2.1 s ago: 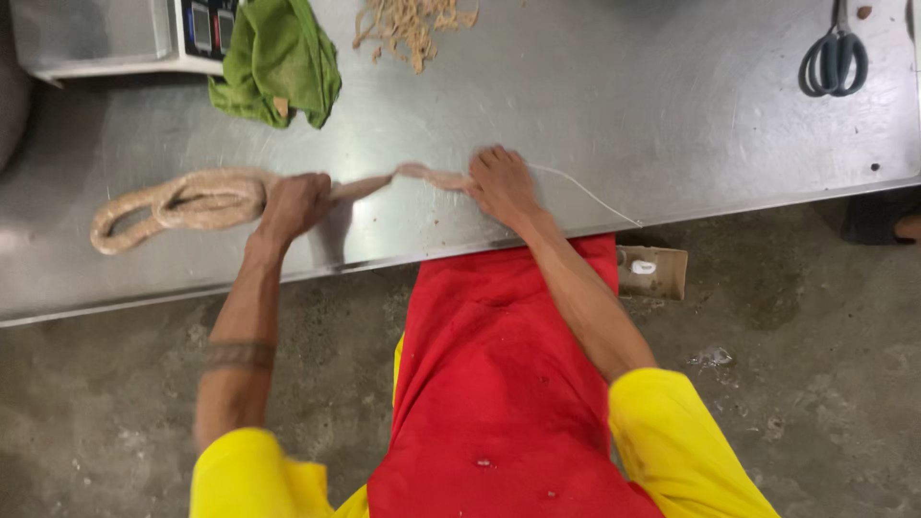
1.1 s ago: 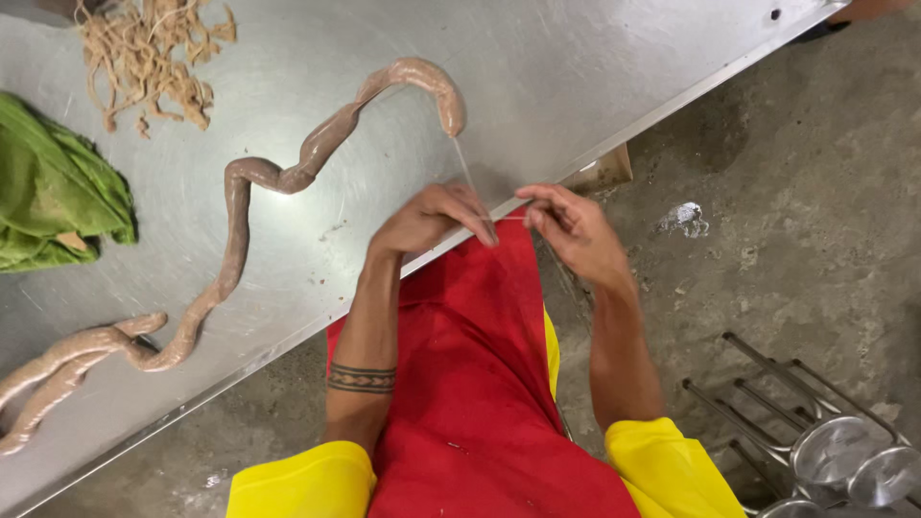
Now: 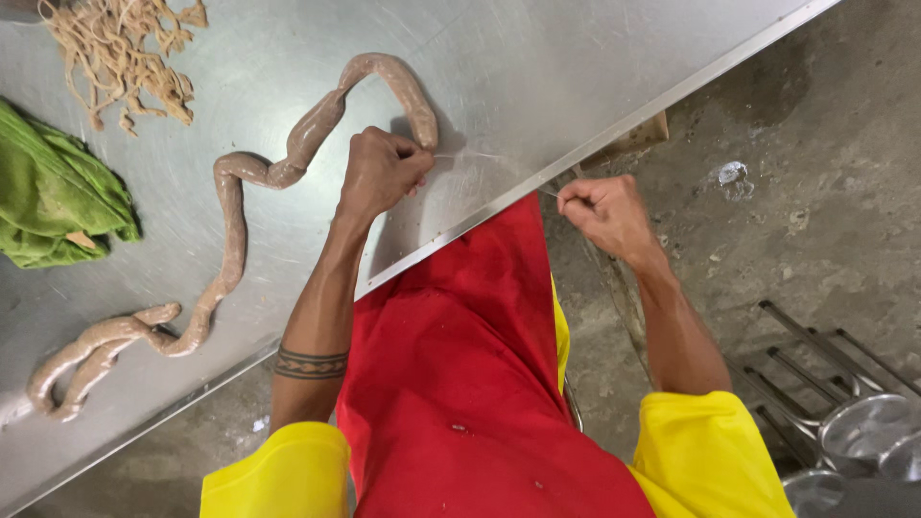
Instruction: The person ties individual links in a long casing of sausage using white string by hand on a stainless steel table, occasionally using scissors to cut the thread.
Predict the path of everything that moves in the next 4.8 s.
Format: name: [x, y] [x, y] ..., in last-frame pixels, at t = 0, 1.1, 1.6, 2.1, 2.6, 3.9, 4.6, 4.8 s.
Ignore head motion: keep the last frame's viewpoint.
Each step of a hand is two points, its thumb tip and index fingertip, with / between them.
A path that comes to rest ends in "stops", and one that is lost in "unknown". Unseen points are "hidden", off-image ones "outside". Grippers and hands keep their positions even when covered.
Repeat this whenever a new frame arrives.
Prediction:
long stuffed sausage casing: [233, 245] [232, 273] [216, 292] [314, 296] [214, 307] [246, 306] [293, 270] [288, 276]
white string: [504, 163] [509, 176] [498, 178] [534, 176] [549, 115] [559, 120] [559, 120] [527, 68]
left hand: [423, 158]/[421, 172] [424, 183]/[425, 180] [272, 196]/[203, 166] [298, 317]/[298, 262] [185, 328]/[183, 331] [303, 232]/[291, 225] [499, 36]/[500, 6] [494, 65]/[498, 14]
right hand: [585, 187]/[573, 186] [573, 180]/[567, 187] [579, 162]/[587, 118] [501, 109]/[477, 85] [496, 8]/outside [489, 43]/outside [617, 69]/[634, 30] [581, 69]/[592, 1]

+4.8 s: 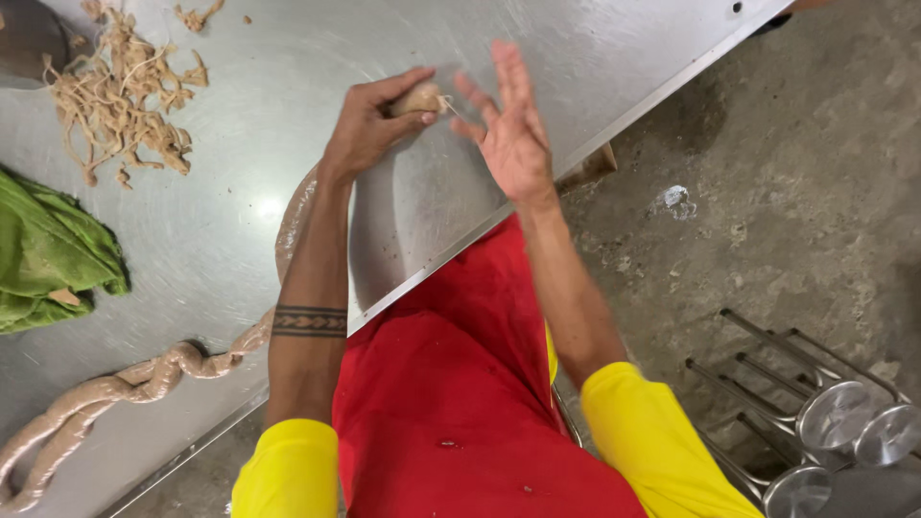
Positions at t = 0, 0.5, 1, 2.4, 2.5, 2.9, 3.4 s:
long stuffed sausage casing: [256, 334] [248, 317] [242, 315] [240, 324] [241, 328] [217, 358] [242, 327]
white string: [463, 118] [577, 168] [560, 89] [388, 159] [446, 184] [492, 197] [479, 181]
left hand: [433, 118]/[431, 75] [447, 83]/[446, 39] [407, 85]/[379, 21] [381, 101]/[372, 85] [374, 96]/[363, 79] [383, 134]/[395, 127] [363, 123]/[343, 87]
right hand: [510, 115]/[512, 58] [726, 293]/[728, 279] [459, 79]/[463, 25] [422, 238]/[426, 169] [535, 282]/[530, 272] [641, 319]/[643, 308] [380, 179]/[364, 127]

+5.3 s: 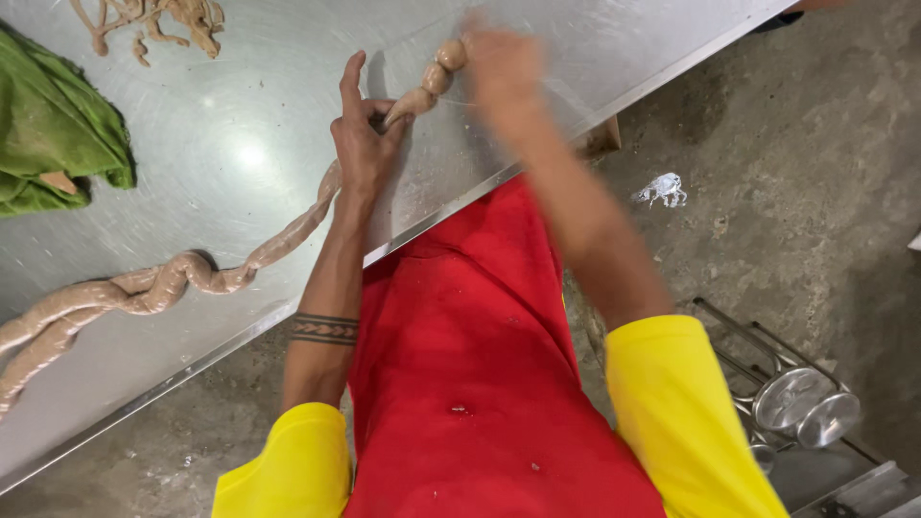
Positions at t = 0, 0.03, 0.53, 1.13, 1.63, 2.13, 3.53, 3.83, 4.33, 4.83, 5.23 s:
long stuffed sausage casing: [273, 250] [278, 248] [284, 246] [273, 253] [311, 161] [312, 160] [297, 218] [317, 192] [321, 196] [326, 188] [326, 175]
white string: [460, 104] [536, 100] [509, 209] [547, 113] [547, 113] [547, 113] [609, 86] [572, 154] [516, 48] [535, 181] [583, 174]
left hand: [405, 116]/[357, 57] [402, 115]/[357, 61] [435, 121]/[448, 111] [253, 270]/[234, 269] [322, 204]/[281, 158] [305, 186]/[321, 205] [468, 48]/[490, 34] [466, 46]/[488, 39] [450, 51]/outside [446, 47]/[464, 13] [460, 88]/[477, 78]
right hand: [490, 97]/[491, 68] [457, 114]/[453, 88] [648, 350]/[626, 327] [543, 149]/[563, 113] [529, 6]/outside [294, 114]/[270, 64] [625, 154]/[649, 137] [722, 314]/[715, 306] [529, 35]/[537, 20] [664, 358]/[641, 340] [671, 317]/[678, 312]

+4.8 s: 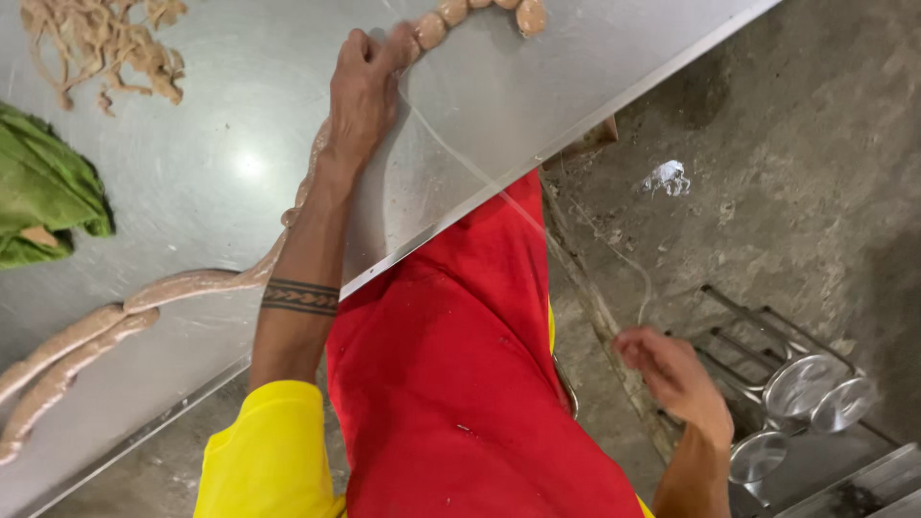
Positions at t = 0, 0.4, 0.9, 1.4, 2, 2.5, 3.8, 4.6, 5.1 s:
long stuffed sausage casing: [285, 233] [282, 220] [280, 237] [282, 221] [306, 216] [293, 226] [291, 237] [296, 234] [298, 243]
white string: [504, 194] [559, 179] [559, 118] [500, 153] [524, 75] [531, 133] [502, 188] [516, 219] [463, 151]
left hand: [390, 74]/[402, 38] [411, 114]/[426, 103] [402, 92]/[392, 77] [397, 91]/[394, 89] [417, 74]/[407, 73] [404, 84]/[435, 63] [427, 102]/[413, 62] [404, 109]/[394, 96] [375, 105]/[386, 96]
right hand: [649, 365]/[625, 349] [660, 316]/[666, 311] [723, 118]/[730, 99] [631, 278]/[615, 239] [521, 68]/[543, 20] [595, 263]/[612, 244] [700, 282]/[708, 266] [640, 327]/[651, 287] [581, 68]/[607, 34]

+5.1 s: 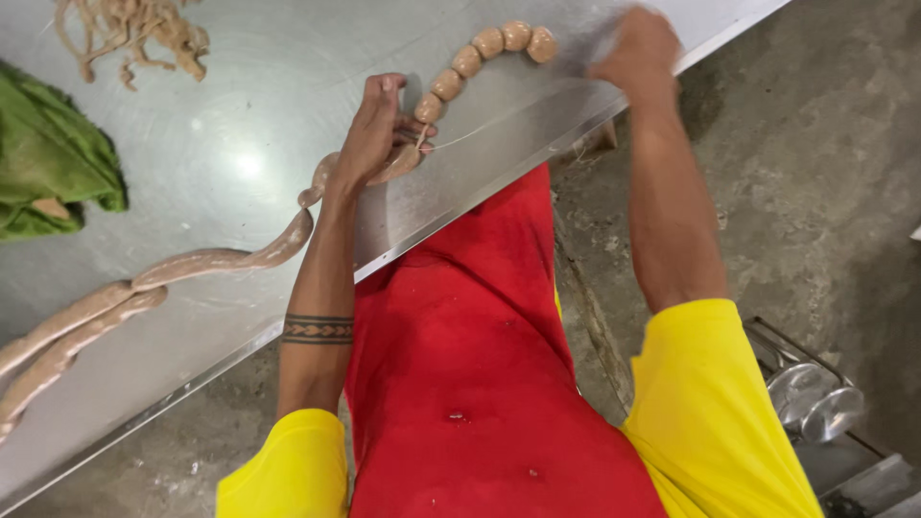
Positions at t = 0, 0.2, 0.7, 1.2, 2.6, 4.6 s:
long stuffed sausage casing: [305, 213] [301, 204] [302, 220] [295, 209] [288, 160] [240, 153]
white string: [482, 129] [418, 199] [530, 212] [440, 143] stops
left hand: [396, 80]/[406, 76] [414, 91]/[399, 67] [436, 105]/[420, 68] [196, 305]/[163, 285] [267, 281]/[256, 288] [277, 217]/[198, 201]
right hand: [594, 71]/[622, 39] [447, 200]/[423, 154] [674, 335]/[665, 325] [687, 164]/[704, 151] [229, 292]/[183, 259] [316, 31]/[329, 2]

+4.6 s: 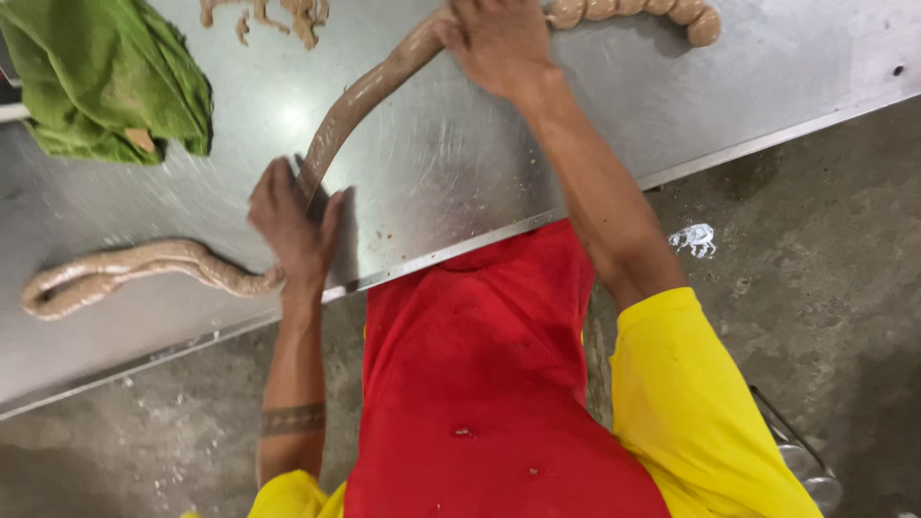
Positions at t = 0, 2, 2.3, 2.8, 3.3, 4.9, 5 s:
long stuffed sausage casing: [334, 127] [375, 116] [377, 114] [386, 113] [351, 152] [409, 122] [410, 111]
white string: [633, 194] [618, 160] [576, 210] [643, 135] [537, 202] [576, 215] [613, 139]
left hand: [347, 196]/[281, 162] [506, 35]/outside [510, 18]/outside [469, 61]/outside [456, 33]/[450, 6] [448, 94]/[482, 65] [436, 96]/[445, 34]
right hand: [442, 31]/[459, 6] [492, 104]/[511, 50] [676, 383]/[665, 369] [822, 181]/[844, 160] [590, 297]/[577, 281] [752, 341]/[774, 323] [789, 199]/[814, 180]

